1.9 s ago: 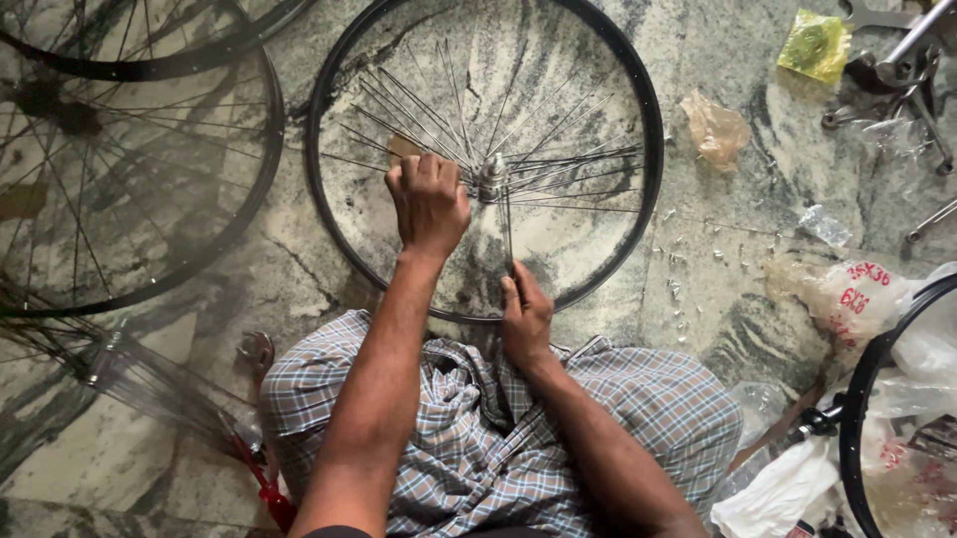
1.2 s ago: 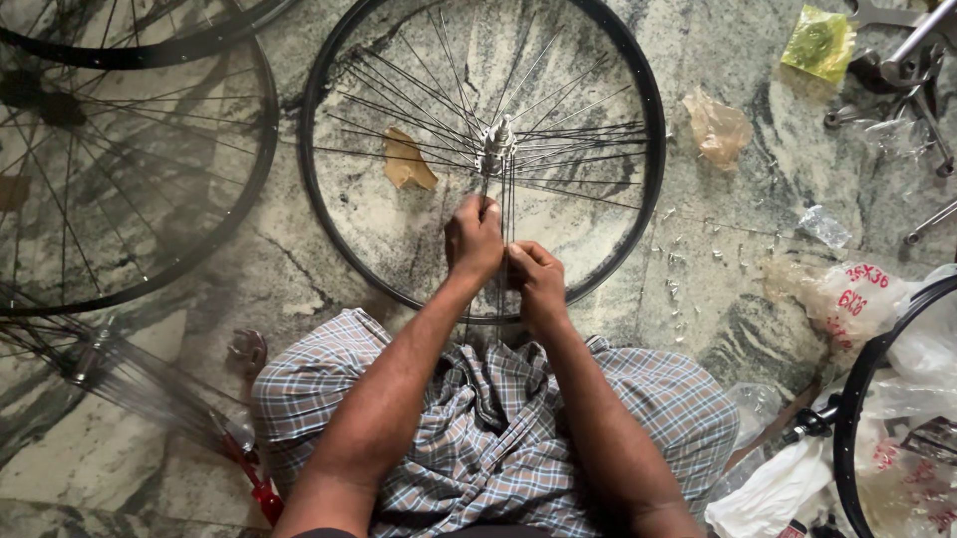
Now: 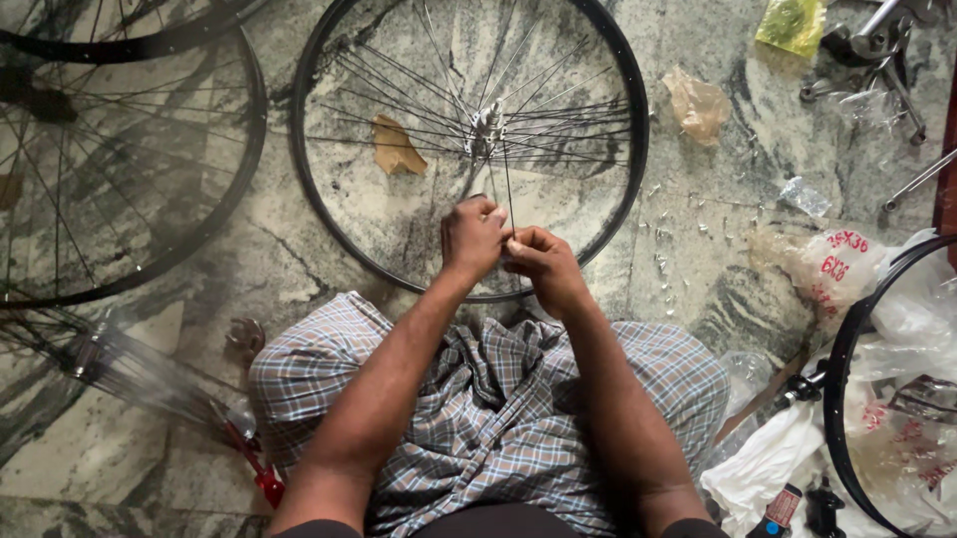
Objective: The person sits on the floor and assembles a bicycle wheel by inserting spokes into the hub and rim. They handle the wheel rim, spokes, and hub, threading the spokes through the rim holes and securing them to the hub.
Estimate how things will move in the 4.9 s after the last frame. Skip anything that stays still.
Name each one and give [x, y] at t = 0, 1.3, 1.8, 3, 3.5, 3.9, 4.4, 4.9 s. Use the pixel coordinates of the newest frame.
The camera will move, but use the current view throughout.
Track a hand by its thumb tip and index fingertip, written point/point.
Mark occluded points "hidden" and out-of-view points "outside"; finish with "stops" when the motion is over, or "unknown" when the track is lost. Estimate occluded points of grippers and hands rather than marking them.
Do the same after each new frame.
black bicycle rim: [470, 127] [477, 151] [471, 177] [451, 183] [451, 183] [451, 183] [447, 204] [449, 218]
left hand: [503, 210]/[497, 209] [473, 321]/[501, 305] [475, 313]/[490, 310] [470, 248]/[474, 235] [414, 240]/[415, 233] [452, 288]/[458, 279] [471, 309]/[476, 307] [482, 300]/[481, 301]
right hand: [515, 244]/[516, 251] [508, 247]/[511, 242] [504, 242]/[506, 233] [502, 251]/[507, 239] [495, 265]/[501, 253] stops

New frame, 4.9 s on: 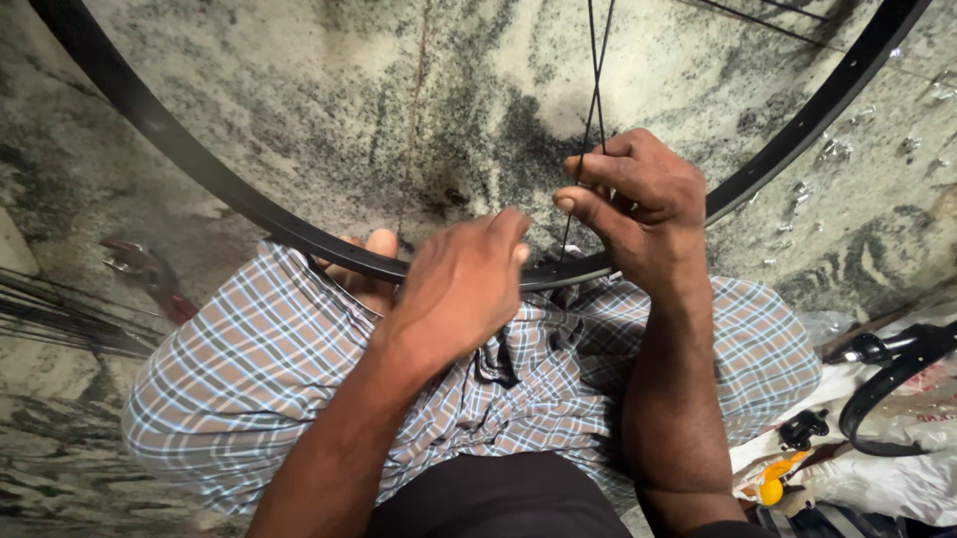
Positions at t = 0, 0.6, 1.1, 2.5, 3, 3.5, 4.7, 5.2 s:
black bicycle rim: [478, 30] [489, 7] [491, 15] outside outside outside outside outside
handful of silver spoke nipples: [808, 187] [808, 187] [808, 187] [808, 187] [808, 187] [808, 187] outside outside
left hand: [516, 247]/[513, 237] [578, 249]/[552, 256] [583, 254]/[561, 257] [591, 249]/[564, 243] [578, 277]/[567, 264] [581, 291]/[576, 284] [637, 280]/[619, 259] [646, 269]/[630, 249]
right hand: [554, 197]/[567, 165] [613, 186]/[623, 138] [645, 175]/[624, 136] [675, 185]/[653, 161] [660, 263]/[658, 222] [854, 293]/[910, 281] outside outside

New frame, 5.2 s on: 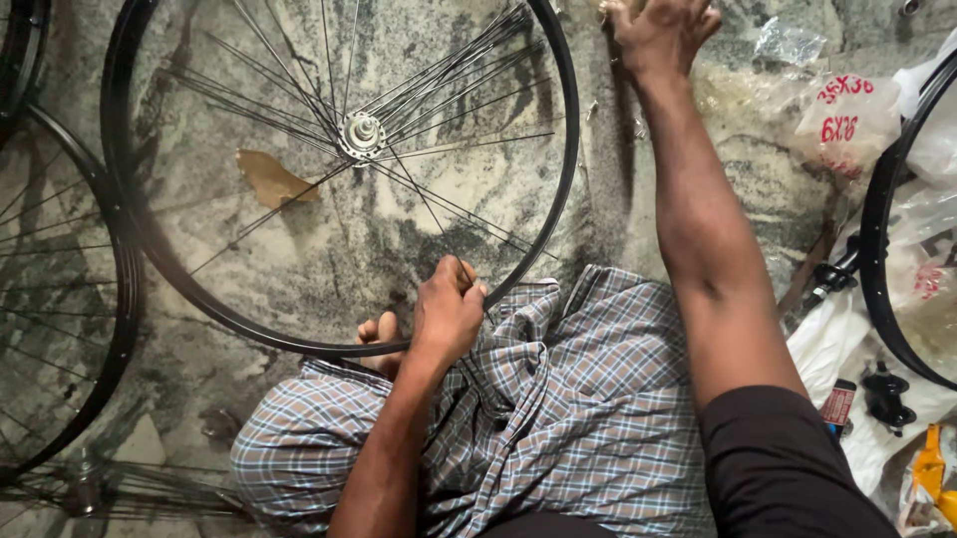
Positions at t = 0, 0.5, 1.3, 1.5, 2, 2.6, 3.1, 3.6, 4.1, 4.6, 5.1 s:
black bicycle rim: [341, 131] [338, 126] [326, 141] [332, 138] [326, 132] [328, 123] [320, 138] [314, 148] [313, 140] stops
silver hub with black spokes: [360, 136] [360, 130] [352, 149] [355, 144] [348, 137] [349, 132] [345, 147] [343, 148] [342, 141] stops
handful of silver spoke nipples: [655, 113] [643, 125] [643, 125] [639, 122] hidden hidden [581, 168] [611, 172] [606, 165] [611, 166] [612, 152]
clear plastic bag with red lettering: [837, 124] [837, 124] [803, 185] [813, 187] stops
left hand: [481, 281]/[467, 277] [477, 282]/[465, 277] [473, 287]/[461, 284] [471, 288]/[459, 283] [471, 285]/[458, 282] [469, 283]/[456, 277] [465, 288]/[452, 282] [458, 292]/[448, 286] [459, 285]/[449, 278] stops

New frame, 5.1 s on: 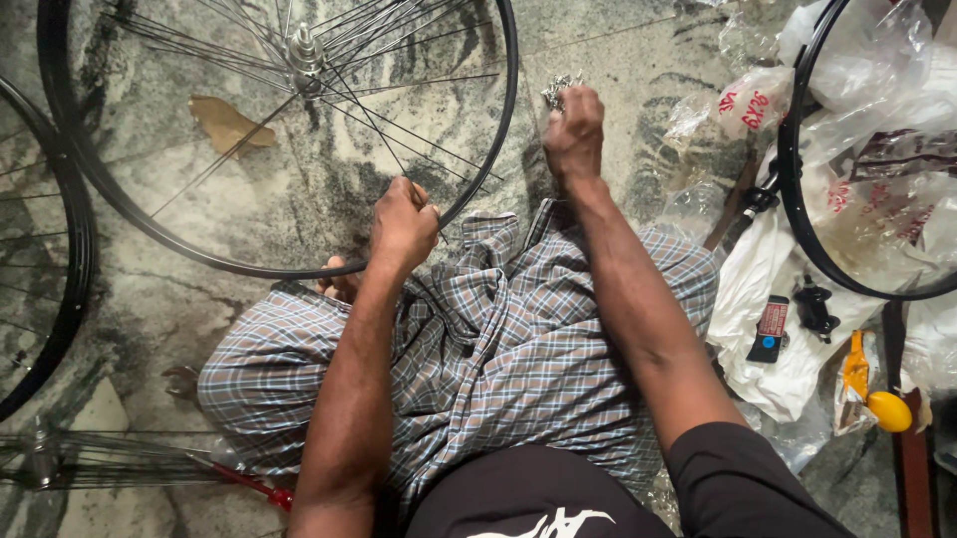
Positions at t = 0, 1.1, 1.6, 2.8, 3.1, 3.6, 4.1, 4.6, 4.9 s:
black bicycle rim: [278, 57] [282, 58] [284, 62] [281, 66] [283, 72] [263, 74] [261, 91] [265, 98] [262, 101]
silver hub with black spokes: [305, 60] [306, 62] [308, 67] [307, 69] [309, 77] [288, 71] [274, 82] [273, 88] [271, 91]
handful of silver spoke nipples: [562, 93] [560, 103] [565, 106] [593, 119] [605, 131] [501, 228] hidden hidden hidden
right hand: [562, 114]/[561, 95] [577, 70]/[576, 68] [599, 73]/[612, 53] [592, 101]/[592, 92] [608, 98]/[604, 96] [512, 206]/[505, 199] [456, 239]/[453, 232] [453, 244]/[451, 238] [449, 242]/[450, 235]

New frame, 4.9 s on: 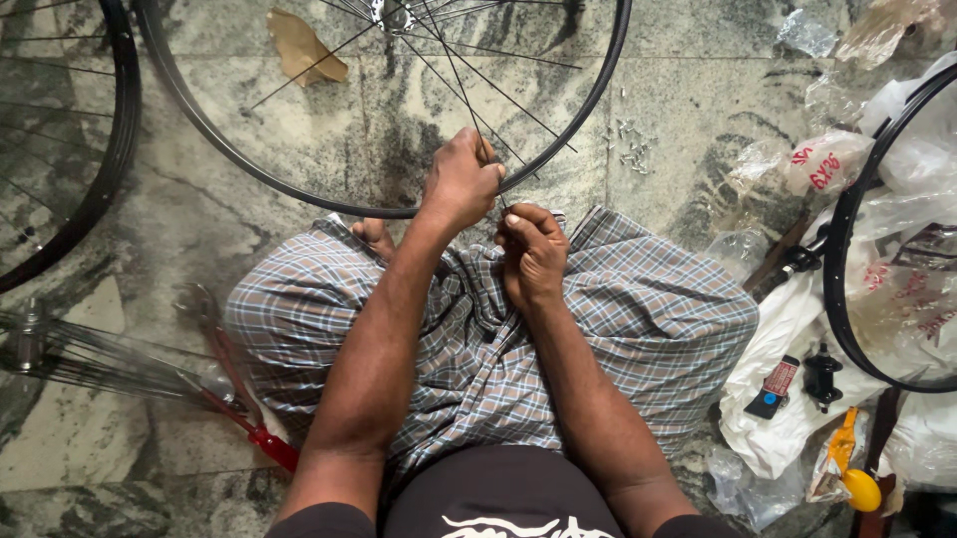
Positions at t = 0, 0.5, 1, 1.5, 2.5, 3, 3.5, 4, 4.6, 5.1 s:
black bicycle rim: [383, 21] [382, 22] [378, 14] [378, 12] [383, 10] outside outside outside outside outside
silver hub with black spokes: [395, 13] [394, 15] [393, 7] [394, 9] [396, 5] outside outside outside [411, 3] outside
left hand: [501, 168]/[483, 163] [500, 169]/[483, 164] [499, 168]/[482, 163] [500, 169]/[483, 164] [501, 168]/[486, 163] [504, 165]/[488, 161] [504, 168]/[489, 162] [495, 168]/[479, 162] [470, 172]/[451, 150] [523, 192]/[518, 166]
right hand: [513, 218]/[517, 211] [508, 215]/[515, 205] [523, 203]/[513, 197] [511, 208]/[514, 195] [508, 203]/[511, 192] [525, 197]/[518, 194] [521, 197]/[513, 195] [503, 199]/[503, 192] [548, 188]/[545, 179] [546, 193]/[546, 185]

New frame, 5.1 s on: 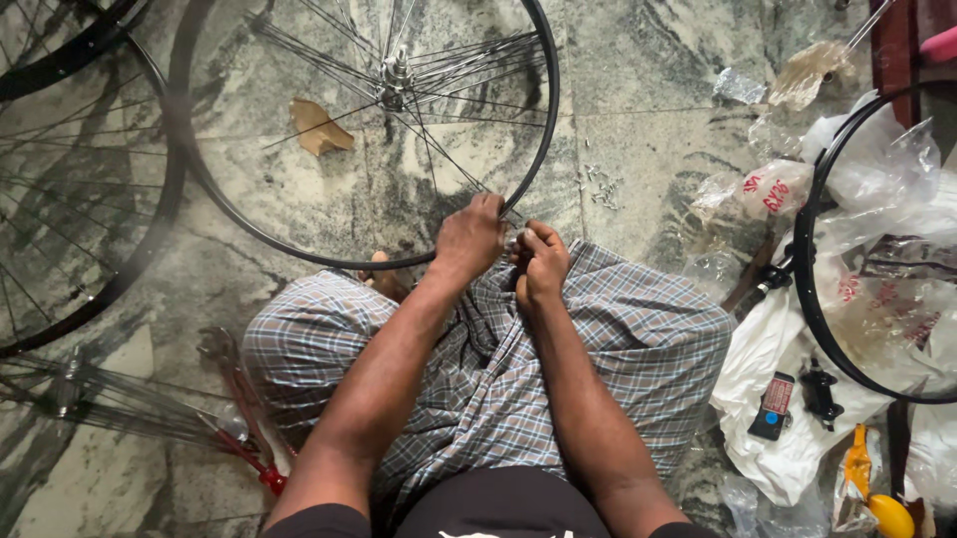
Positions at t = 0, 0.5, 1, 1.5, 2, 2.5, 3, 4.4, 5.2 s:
black bicycle rim: [363, 78] [361, 79] [359, 78] [357, 80] [358, 77] [358, 74] [353, 77] [407, 200] [388, 160]
silver hub with black spokes: [392, 82] [385, 83] [384, 82] [384, 81] [386, 78] [387, 79] [383, 81] [431, 170] [415, 134]
left hand: [505, 226]/[499, 205] [501, 222]/[495, 206] [496, 221]/[493, 208] [495, 225]/[491, 209] [490, 220]/[492, 204] [487, 220]/[493, 205] [495, 225]/[491, 210] [486, 331]/[489, 317] [477, 307]/[478, 305]
right hand: [528, 229]/[528, 223] [521, 229]/[521, 221] [517, 229]/[517, 222] [513, 225]/[512, 217] [517, 215]/[517, 206] [521, 214]/[513, 213] [517, 215]/[514, 209] [578, 281]/[578, 267] [594, 231]/[600, 220]

